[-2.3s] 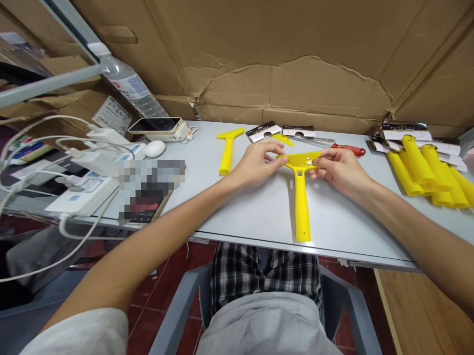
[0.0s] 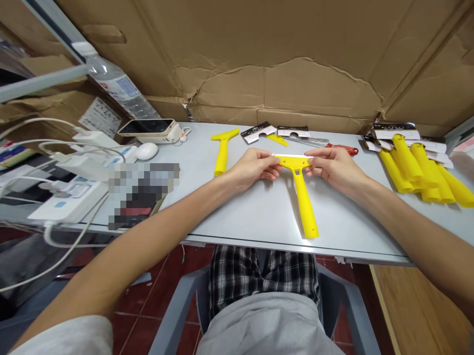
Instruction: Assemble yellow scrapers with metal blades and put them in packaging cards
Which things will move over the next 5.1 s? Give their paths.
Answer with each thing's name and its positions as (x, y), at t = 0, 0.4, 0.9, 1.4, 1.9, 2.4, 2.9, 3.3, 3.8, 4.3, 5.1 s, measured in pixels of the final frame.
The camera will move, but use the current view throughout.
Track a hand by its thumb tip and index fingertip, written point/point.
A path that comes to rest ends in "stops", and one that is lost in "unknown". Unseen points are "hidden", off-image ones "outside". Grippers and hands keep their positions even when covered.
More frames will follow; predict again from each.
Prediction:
yellow T-shaped scraper body: (301, 191) (282, 188) (268, 188) (268, 188) (264, 196) (262, 195) (260, 194) (259, 195) (261, 194) (259, 194) (265, 193)
yellow plastic clamp plate: (294, 163) (289, 155) (287, 158) (295, 156) (293, 154) (322, 144) (310, 165) (308, 166) (311, 163) stops
metal scraper blade: (292, 156) (295, 160) (299, 166) (303, 173) (293, 174) (288, 165) (284, 159) stops
left hand: (280, 160)/(281, 165) (286, 151)/(288, 159) (288, 156)/(286, 165) (284, 157)/(287, 165) (296, 172)/(291, 174) (289, 163)/(286, 167) (285, 159)/(283, 166) (286, 164)/(284, 167) (285, 160)/(283, 166) (281, 157)/(279, 169) (282, 164)/(280, 170)
right hand: (305, 161)/(304, 156) (298, 164)/(304, 159) (288, 174)/(290, 161) (292, 164)/(298, 165) (292, 167)/(299, 164) (308, 162)/(309, 159) (291, 176)/(302, 182) (289, 180)/(301, 185) (290, 174)/(302, 184) (289, 178)/(302, 186) (294, 176)/(303, 182)

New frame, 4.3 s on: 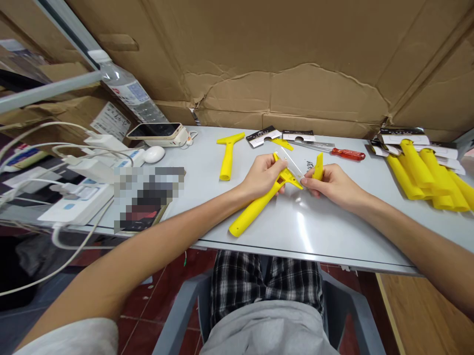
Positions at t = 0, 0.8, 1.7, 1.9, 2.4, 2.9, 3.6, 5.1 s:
yellow T-shaped scraper body: (265, 199) (272, 198) (282, 198) (281, 198) (280, 198) (282, 198) (279, 199) (294, 204)
yellow plastic clamp plate: (318, 170) (319, 168) (324, 160) (321, 162) (320, 163) (322, 165) (323, 161) (305, 167)
left hand: (288, 162)/(286, 174) (288, 168)/(287, 175) (281, 163)/(285, 169) (282, 160)/(284, 167) (283, 159)/(285, 168) (282, 157)/(286, 167) (281, 159)/(283, 168) (298, 162)/(294, 174)
right hand: (297, 183)/(309, 192) (301, 181)/(310, 187) (305, 173)/(311, 175) (303, 177)/(310, 178) (303, 177)/(310, 181) (303, 177)/(318, 186) (306, 166)/(312, 176) (311, 165)/(309, 166)

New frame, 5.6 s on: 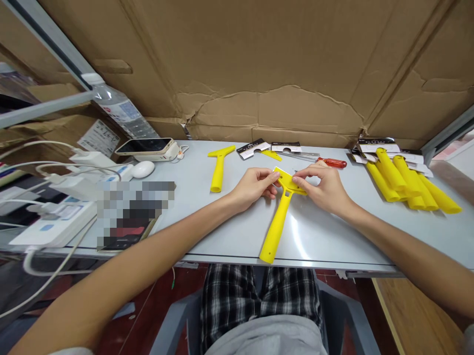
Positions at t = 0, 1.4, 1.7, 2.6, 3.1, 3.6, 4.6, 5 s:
yellow T-shaped scraper body: (281, 212) (274, 213) (274, 214) (270, 212) (267, 211) stops
left hand: (285, 173)/(281, 184) (280, 171)/(282, 180) (283, 171)/(281, 181) (282, 177)/(281, 182) (282, 183)/(283, 183) (283, 187)/(284, 185) (284, 183)/(287, 178) (285, 183)/(282, 163)
right hand: (293, 178)/(292, 180) (288, 185)/(283, 190) (287, 184)/(282, 188) (287, 186)/(286, 197) (285, 192)/(280, 194) (285, 200)/(277, 187) (285, 197)/(276, 189) (285, 193)/(278, 189)

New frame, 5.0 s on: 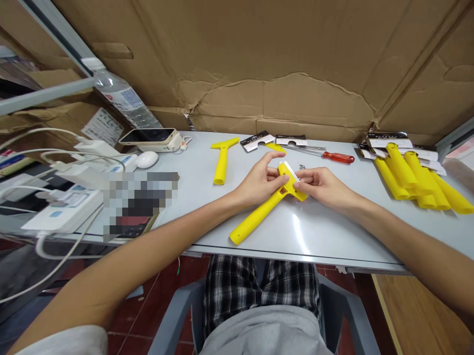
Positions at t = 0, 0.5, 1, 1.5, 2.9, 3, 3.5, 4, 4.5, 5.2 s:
yellow T-shaped scraper body: (268, 206) (274, 191) (273, 189) (266, 184) (278, 195) stops
yellow plastic clamp plate: (291, 179) (296, 173) (294, 175) (287, 170) (300, 185) (300, 186) (298, 186) stops
metal scraper blade: (293, 173) (301, 167) (298, 168) (293, 169) hidden hidden (298, 169) stops
left hand: (289, 177)/(287, 156) (288, 188)/(298, 172) (284, 187)/(293, 178) (278, 183)/(286, 174) (285, 198)/(293, 197) (285, 198)/(293, 197) (285, 196)/(294, 194) (282, 194)/(293, 191) (282, 195)/(292, 191) (282, 193)/(291, 194)
right hand: (290, 187)/(282, 183) (294, 176)/(291, 173) (298, 165)/(295, 172) (306, 175)/(298, 171) (299, 176)/(296, 175) (301, 176)/(295, 176) (307, 178)/(291, 176) (308, 177)/(290, 173) (305, 179)/(289, 176) (304, 177)/(293, 172)

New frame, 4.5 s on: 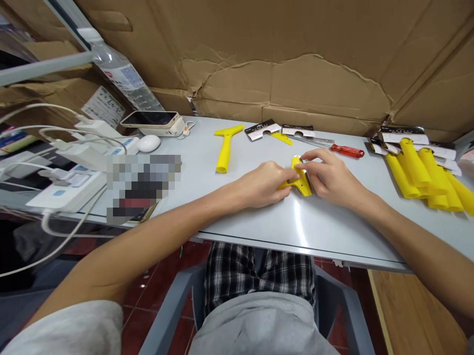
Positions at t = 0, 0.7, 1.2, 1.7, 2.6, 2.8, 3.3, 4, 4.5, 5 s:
yellow T-shaped scraper body: (280, 187) (280, 185) (280, 188) (282, 184) (280, 179) (280, 179) (281, 178) (279, 179) (276, 174) (261, 175)
yellow plastic clamp plate: (301, 177) (300, 176) (302, 178) (304, 172) (302, 168) (302, 169) (302, 168) (302, 170) (300, 164) (290, 144)
metal scraper blade: (302, 164) (302, 164) (306, 171) (311, 171) (309, 165) (309, 166) (309, 166) (309, 167) (307, 161) (294, 139)
left hand: (286, 187)/(297, 184) (286, 185)/(295, 187) (286, 189)/(296, 189) (288, 183)/(301, 179) (287, 177)/(299, 159) (288, 177)/(298, 160) (291, 178)/(302, 162) (288, 178)/(300, 162) (287, 175)/(302, 160) (280, 164)/(282, 159)
right hand: (311, 172)/(294, 168) (310, 169)/(299, 164) (310, 172)/(298, 171) (300, 176)/(295, 173) (297, 172)/(294, 177) (298, 171)/(295, 177) (296, 176)/(294, 177) (296, 174)/(295, 179) (301, 163)/(297, 175) (314, 161)/(315, 159)

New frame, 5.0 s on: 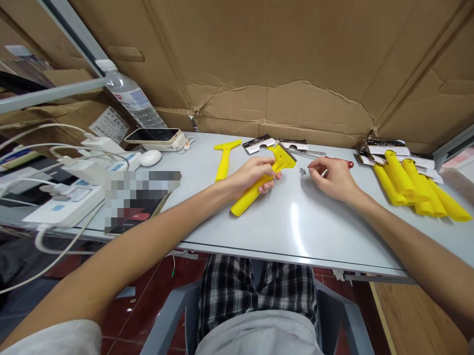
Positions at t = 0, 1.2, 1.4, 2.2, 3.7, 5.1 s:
yellow plastic clamp plate: (284, 158) (287, 163) (287, 163) (289, 164) (285, 160) (269, 154)
metal scraper blade: (288, 153) (291, 157) (292, 158) (294, 160) (289, 155) (273, 149)
red-handled screwdriver: (326, 159) (326, 159) (326, 159) (326, 159) (326, 159) (348, 141)
small metal screw: hidden (313, 174) (313, 175) (309, 166) (293, 166) (277, 157)
left hand: (276, 176)/(277, 171) (273, 178)/(279, 175) (272, 178)/(277, 176) (274, 180)/(279, 177) (273, 175)/(276, 169) (266, 165)/(265, 159)
right hand: (307, 172)/(309, 171) (321, 175)/(314, 176) (320, 176)/(315, 178) (310, 167)/(309, 165) (315, 161)/(311, 157) (369, 135)/(366, 134)

